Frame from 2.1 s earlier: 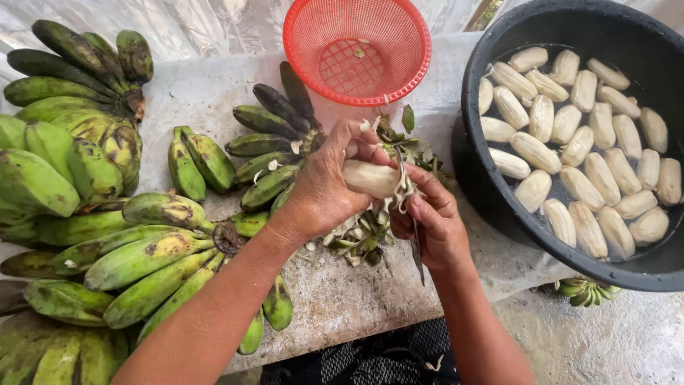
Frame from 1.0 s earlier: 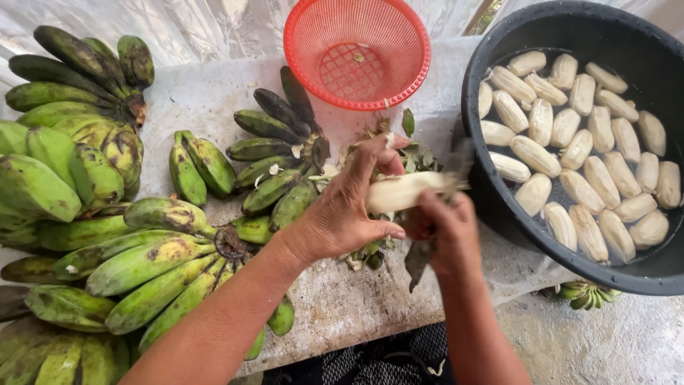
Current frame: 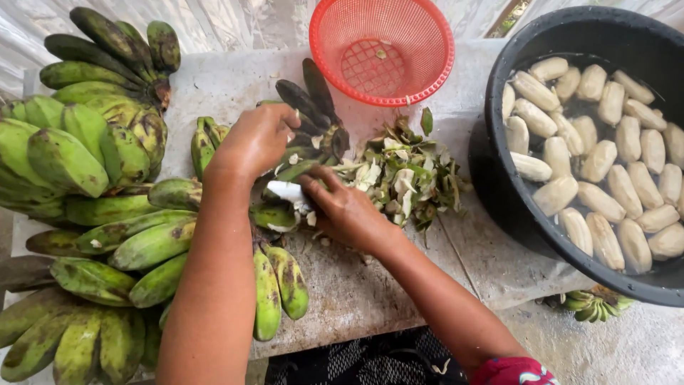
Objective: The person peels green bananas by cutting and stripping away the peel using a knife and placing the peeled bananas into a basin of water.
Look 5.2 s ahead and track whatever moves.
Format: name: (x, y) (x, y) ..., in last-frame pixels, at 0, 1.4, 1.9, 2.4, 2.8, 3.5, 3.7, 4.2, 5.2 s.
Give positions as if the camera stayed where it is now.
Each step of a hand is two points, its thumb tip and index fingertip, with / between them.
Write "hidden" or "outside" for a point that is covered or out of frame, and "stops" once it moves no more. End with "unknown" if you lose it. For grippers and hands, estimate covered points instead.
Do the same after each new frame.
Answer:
metal knife: (301, 200) (429, 205) (406, 209) (416, 211) (461, 244) (417, 262) (442, 231) (418, 227) (422, 192)
single green banana: (300, 171) (421, 175) (378, 178) (393, 188) (405, 194) (367, 147) (364, 153) (367, 146) (404, 151)
small dark green banana bunch: (299, 128) (287, 145) stops
pile of banana peel scraps: (398, 180) (398, 180) (398, 180) (398, 180) (404, 197) (399, 190) (395, 190) (393, 198) (393, 198)
left hand: (291, 134)/(293, 125) (397, 154)/(389, 185) (377, 184)/(372, 162) (396, 202)/(369, 159) (399, 219)/(387, 167) (371, 168)/(360, 129) (370, 175)/(359, 134) (374, 171)/(359, 125) (373, 172)/(398, 126)
right hand: (319, 212)/(299, 176) (422, 196)/(428, 165) (380, 221)/(399, 176) (406, 211)/(406, 182) (460, 197)/(454, 180) (419, 218)/(385, 217) (447, 193)/(416, 191) (428, 211)/(410, 198) (428, 182)/(422, 166)

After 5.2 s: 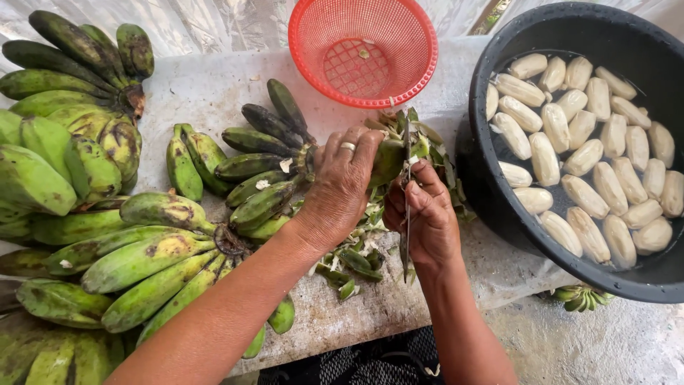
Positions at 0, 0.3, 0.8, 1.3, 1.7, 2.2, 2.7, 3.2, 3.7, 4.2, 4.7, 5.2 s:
metal knife: (407, 198) (400, 202) (389, 185) (405, 177) (415, 198) (362, 188) (353, 175) (403, 178) (403, 198) (397, 207) (362, 205) (359, 190)
single green banana: (385, 159) (384, 162) (375, 151) (365, 153) (293, 116) (335, 136) (335, 137) (344, 154) (334, 141) stops
left hand: (357, 178)/(379, 130) (378, 204)/(381, 149) (365, 188)/(361, 138) (358, 175)/(358, 135) (299, 105)/(299, 89) (307, 107)/(338, 117) (305, 115)/(345, 124) (336, 127)/(351, 119) (324, 115)/(336, 111) (315, 110)/(342, 117) (314, 114)/(346, 132) (316, 118)/(333, 113)
right hand: (413, 188)/(407, 170) (407, 216)/(400, 163) (387, 185)/(385, 162) (417, 147)/(395, 149) (433, 168)/(411, 166) (353, 195)/(375, 140) (343, 184)/(365, 136) (420, 142)/(399, 139) (404, 181)/(404, 138) (391, 192)/(378, 155) (359, 212)/(354, 170) (354, 190)/(351, 162)

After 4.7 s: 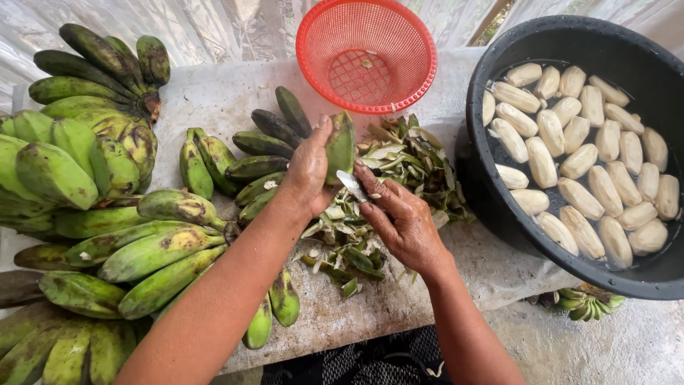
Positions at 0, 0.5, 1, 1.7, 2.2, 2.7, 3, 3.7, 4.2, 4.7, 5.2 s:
metal knife: (366, 199) (363, 187) (386, 213) (382, 200) (375, 180) (374, 179) (383, 187) (411, 210) (367, 208) (371, 205) (364, 197)
single green banana: (338, 148) (340, 144) (348, 152) (353, 165) (355, 169) (353, 171) (356, 172) (343, 154) (338, 149) (338, 146) (334, 145)
left hand: (321, 116)/(351, 133) (323, 119)/(339, 115) (334, 116)/(363, 130) (345, 129)/(369, 143) (343, 137)/(370, 150) (348, 136)/(373, 156) (355, 136)/(366, 151) (331, 116)/(362, 130) (319, 111)/(349, 124) (325, 114)/(345, 120) (318, 113)/(341, 126)
right hand: (362, 206)/(358, 166) (357, 187)/(355, 161) (386, 180)/(371, 179) (373, 208)/(389, 145) (370, 183)/(376, 140) (374, 190)/(381, 140) (384, 176)/(376, 142) (415, 167)/(391, 153) (352, 219)/(365, 158) (356, 214)/(373, 158) (349, 209)/(353, 155)

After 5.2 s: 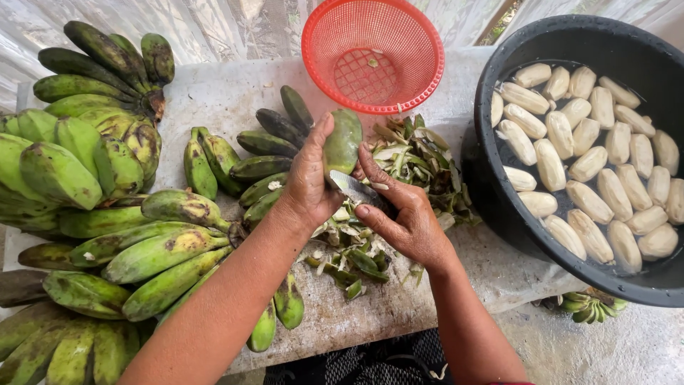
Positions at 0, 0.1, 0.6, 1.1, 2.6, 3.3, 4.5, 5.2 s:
metal knife: (371, 199) (371, 196) (373, 198) (377, 176) (406, 188) (395, 211) (361, 207) (368, 210)
single green banana: (341, 145) (341, 142) (344, 144) (358, 153) (365, 171) (367, 179) (340, 145) (346, 149)
left hand: (324, 113)/(348, 126) (324, 115)/(347, 123) (328, 115)/(352, 115) (338, 125)/(373, 128) (367, 141)/(385, 171) (379, 157)/(379, 168) (321, 107)/(350, 112) (326, 115)/(346, 118)
right hand: (356, 211)/(360, 156) (358, 206)/(360, 157) (369, 199)/(364, 156) (374, 180)/(377, 147) (406, 190)/(401, 142) (404, 184)/(392, 159) (342, 217)/(366, 152) (363, 201)/(367, 160)

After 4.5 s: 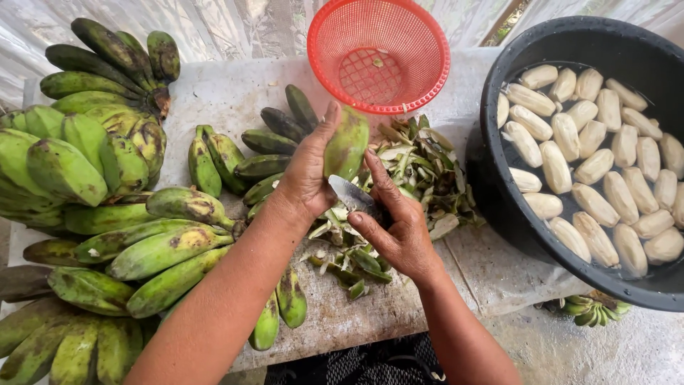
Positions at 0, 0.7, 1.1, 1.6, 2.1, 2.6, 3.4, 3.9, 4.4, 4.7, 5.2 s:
metal knife: (367, 206) (373, 209) (386, 193) (420, 213) (429, 208) (388, 188) (405, 180) (404, 210) (415, 214) (392, 220) (364, 202)
single green banana: (345, 144) (352, 148) (360, 163) (368, 176) (352, 149) (367, 167) (365, 177) (376, 176) (362, 157) (350, 149) (347, 149)
left hand: (328, 106)/(356, 111) (332, 113)/(352, 117) (348, 126)/(378, 132) (374, 134)/(391, 154) (341, 107)/(370, 122) (367, 133)/(386, 140) (373, 140)/(387, 159) (393, 154)/(390, 138) (350, 117)/(385, 124) (337, 111)/(365, 124) (329, 114)/(356, 129)
right hand: (348, 216)/(372, 151) (369, 200)/(373, 159) (384, 210)/(385, 153) (442, 175)/(407, 152) (446, 162)/(398, 150) (379, 195)/(399, 134) (408, 195)/(406, 153) (416, 195)/(403, 163) (429, 173)/(394, 162) (381, 208)/(391, 155) (352, 217)/(358, 164)

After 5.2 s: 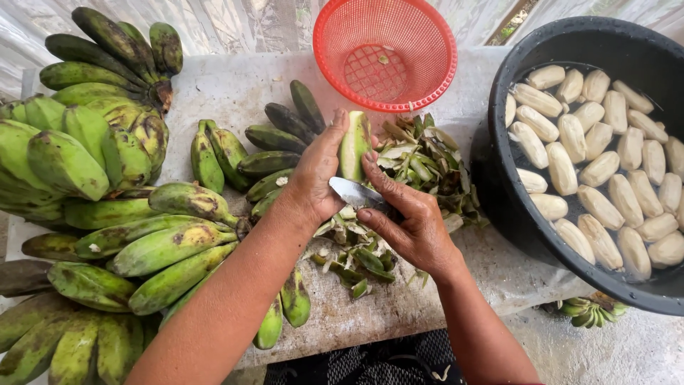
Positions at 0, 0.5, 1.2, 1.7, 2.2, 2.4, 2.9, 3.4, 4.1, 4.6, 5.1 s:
metal knife: (371, 202) (375, 204) (385, 189) (390, 192) (397, 186) (397, 200) (416, 200) (415, 199) (427, 193) (456, 203) (387, 192)
single green banana: (354, 148) (354, 149) (357, 139) (358, 137) (371, 137) (373, 137) (386, 132) (391, 138) (390, 142) (344, 120) (362, 131)
left hand: (336, 112)/(363, 127) (333, 114)/(356, 121) (344, 114)/(355, 101) (348, 115)/(353, 94) (374, 127)/(375, 96) (372, 128)/(372, 96) (395, 146)/(388, 91) (403, 154)/(397, 95) (405, 161)/(404, 115) (314, 91)/(342, 86) (347, 110)/(358, 96)
right hand: (358, 217)/(365, 163) (371, 202)/(371, 162) (379, 198)/(382, 155) (386, 188)/(389, 141) (397, 175)/(392, 139) (416, 171)/(399, 151) (420, 192)/(414, 130) (422, 180)/(411, 129) (442, 153)/(415, 154) (486, 173)/(449, 173) (375, 199)/(390, 139)

